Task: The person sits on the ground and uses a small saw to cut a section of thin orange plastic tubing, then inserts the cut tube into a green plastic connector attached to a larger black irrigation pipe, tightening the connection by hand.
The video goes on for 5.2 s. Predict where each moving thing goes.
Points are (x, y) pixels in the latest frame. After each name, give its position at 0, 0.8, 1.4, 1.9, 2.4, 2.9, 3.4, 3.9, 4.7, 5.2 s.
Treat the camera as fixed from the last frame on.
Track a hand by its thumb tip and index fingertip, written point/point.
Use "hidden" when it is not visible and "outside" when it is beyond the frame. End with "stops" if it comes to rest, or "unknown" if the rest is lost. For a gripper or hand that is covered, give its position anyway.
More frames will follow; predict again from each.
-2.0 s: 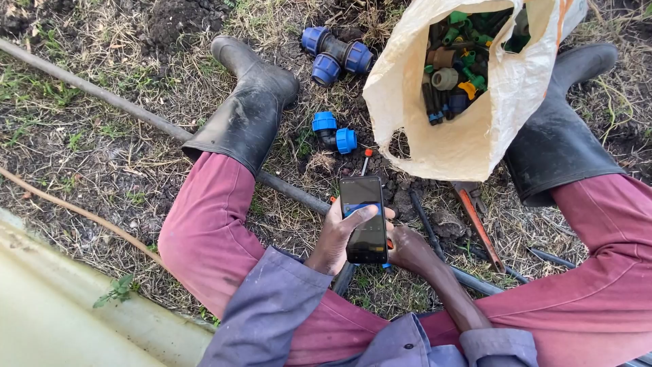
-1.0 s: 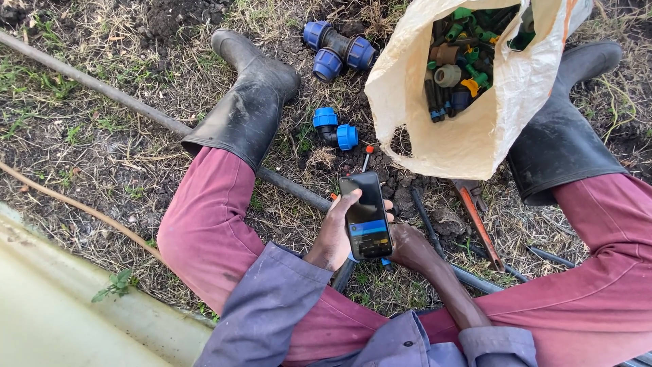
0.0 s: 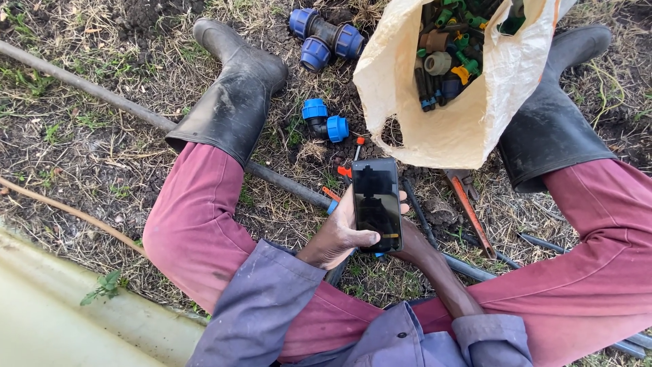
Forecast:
black smartphone: (376, 205) (376, 204) (376, 204) (375, 204) (376, 204) (375, 205) (375, 206) (343, 189) (114, 277) (141, 254)
orange hacksaw blade: (332, 195) (332, 193) (332, 193) (333, 194) (332, 194) (331, 195) (332, 196) (380, 232) (368, 221) (365, 223)
left hand: (386, 244)/(385, 179) (388, 244)/(383, 177) (384, 243)/(383, 173) (382, 242)/(382, 174) (382, 241)/(381, 173) (379, 241)/(380, 173) (379, 242)/(380, 173) (317, 193)/(345, 159) (60, 292)/(107, 256) (113, 262)/(129, 261)
right hand: (365, 240)/(371, 226) (367, 239)/(378, 228) (369, 239)/(383, 231) (370, 238)/(387, 234) (372, 238)/(391, 236) (374, 239)/(394, 238) (375, 239)/(398, 241) (365, 245)/(387, 240) (365, 242)/(389, 238) (362, 244)/(382, 246)

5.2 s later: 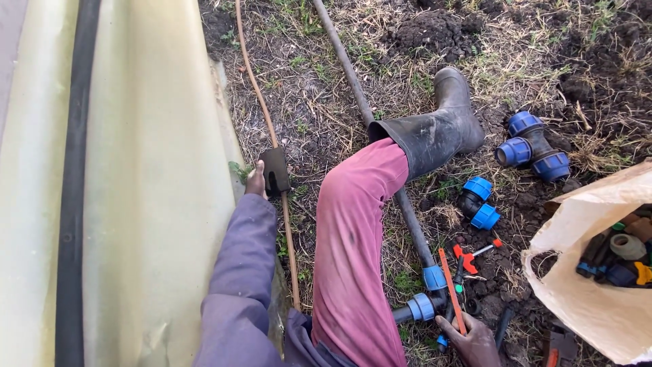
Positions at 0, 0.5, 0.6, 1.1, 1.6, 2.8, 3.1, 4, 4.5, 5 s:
orange hacksaw blade: (455, 304) (455, 302) (457, 301) (519, 343) (499, 352) (557, 341) (534, 332) (521, 356) (542, 355) (526, 355)
short black tube assembly with green valve and blue end: (456, 290) (456, 290) (456, 290) (517, 306) (507, 317) (515, 326) (515, 329) (514, 359) (541, 343) (512, 344)
left hand: (261, 160)/(263, 167) (285, 163)/(266, 153) (291, 139)/(279, 130) (473, 317)/(458, 300) (482, 329)/(489, 325) (493, 337)/(481, 339) (498, 349)/(479, 336) (494, 349)/outside outside/(515, 333) (494, 337)/(499, 361)
right hand: (438, 317)/(453, 335) (437, 321)/(453, 332) (439, 317)/(462, 333) (487, 341)/outside (467, 351)/outside (539, 338)/(515, 347) (514, 330)/(498, 351) (494, 366)/outside (523, 345)/outside (496, 356)/outside

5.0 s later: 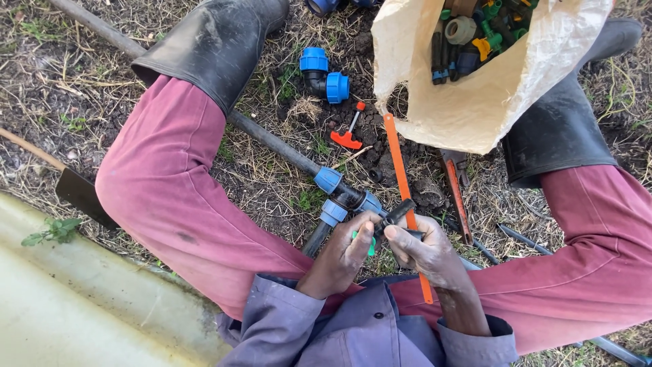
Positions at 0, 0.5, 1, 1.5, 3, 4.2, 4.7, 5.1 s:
orange hacksaw blade: (409, 208) (406, 212) (402, 198) (390, 204) (376, 230) (377, 240) (372, 236) (370, 229)
short black tube assembly with green valve and blue end: (373, 233) (366, 243) (364, 253) (349, 249) (343, 227) (342, 218) stops
left hand: (368, 225)/(386, 237) (375, 219)/(386, 246) (375, 224)/(390, 244) (356, 233)/(371, 193) (344, 217)/(350, 229) (351, 217)/(358, 211) (354, 229)/(351, 247) (353, 230)/(354, 250)
right hand: (387, 228)/(396, 249) (388, 235)/(399, 257) (372, 225)/(392, 254) (370, 214)/(383, 245) (378, 246)/(378, 244) (384, 257)/(379, 242) (369, 246)/(371, 242) (372, 241)/(369, 230)

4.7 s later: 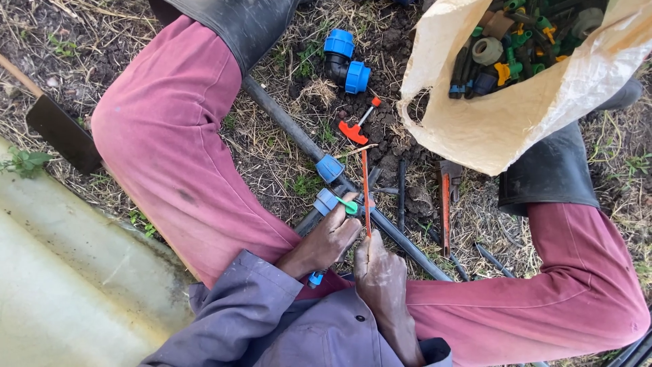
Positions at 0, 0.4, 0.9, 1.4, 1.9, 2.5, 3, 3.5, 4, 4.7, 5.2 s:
orange hacksaw blade: (369, 234) (371, 227) (376, 230) (384, 228) (377, 230) (375, 231) (378, 224) (380, 226) (397, 225) (380, 238) (377, 235)
short black tube assembly with green valve and blue end: (351, 209) (351, 210) (351, 211) (349, 204) (349, 206) (347, 202) (357, 216) (360, 220) (361, 214) (355, 208) (352, 206)
left hand: (358, 224)/(351, 241) (358, 224)/(355, 244) (361, 226)/(362, 202) (359, 220)/(371, 192) (363, 212)/(383, 208) (360, 204)/(368, 196) (369, 220)/(376, 213) (373, 224)/(378, 216) (372, 218)/(385, 209) (363, 208)/(372, 200) (363, 206)/(379, 209)
right hand: (365, 243)/(367, 240) (370, 239)/(370, 228) (373, 247)/(365, 238) (384, 242)/(381, 230) (375, 237)/(371, 243) (370, 240)/(372, 242) (375, 230)/(372, 229) (377, 233)/(375, 225) (395, 240)/(389, 233) (377, 247)/(379, 249) (374, 241)/(376, 248)

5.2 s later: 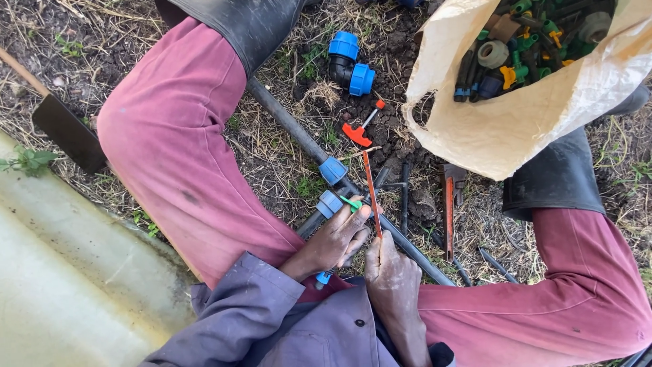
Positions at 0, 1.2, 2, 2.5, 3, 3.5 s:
orange hacksaw blade: (380, 238) (377, 236) (460, 229) (411, 215) (432, 296) (431, 242)
short black tube assembly with green valve and blue end: (356, 208) (353, 207) (370, 219) (376, 236) (378, 248) (403, 243)
left hand: (367, 209)/(383, 212) (366, 209)/(380, 213) (385, 227)/(398, 218) (390, 241)/(393, 239) (382, 228)/(380, 264) (411, 240)/(392, 211)
right hand: (378, 243)/(379, 251) (375, 241)/(376, 239) (436, 239)/(431, 263) (392, 219)/(393, 235) (397, 226)/(407, 244) (412, 229)/(412, 257)

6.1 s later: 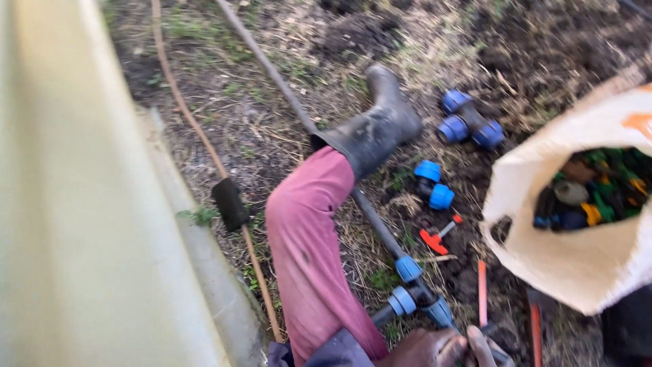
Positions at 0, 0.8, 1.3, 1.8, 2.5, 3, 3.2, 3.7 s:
orange hacksaw blade: (484, 324) (482, 355) (486, 358) (487, 351) (468, 364) outside outside outside
short black tube assembly with green valve and blue end: (467, 345) (451, 349) (449, 343) (461, 332) (458, 336) (446, 344) (447, 342) (439, 344)
left hand: (443, 319)/(448, 329) (461, 330)/(455, 363) (458, 324)/(461, 345) (477, 328)/(473, 329) (467, 325)/(457, 340) (467, 364)/(461, 327) (468, 361)/(463, 325) (444, 356)/(448, 330)
right hand: (467, 328)/(470, 354) (468, 336)/(466, 359) (476, 336)/(463, 356) (496, 345)/(470, 349) outside/(464, 365) outside outside outside

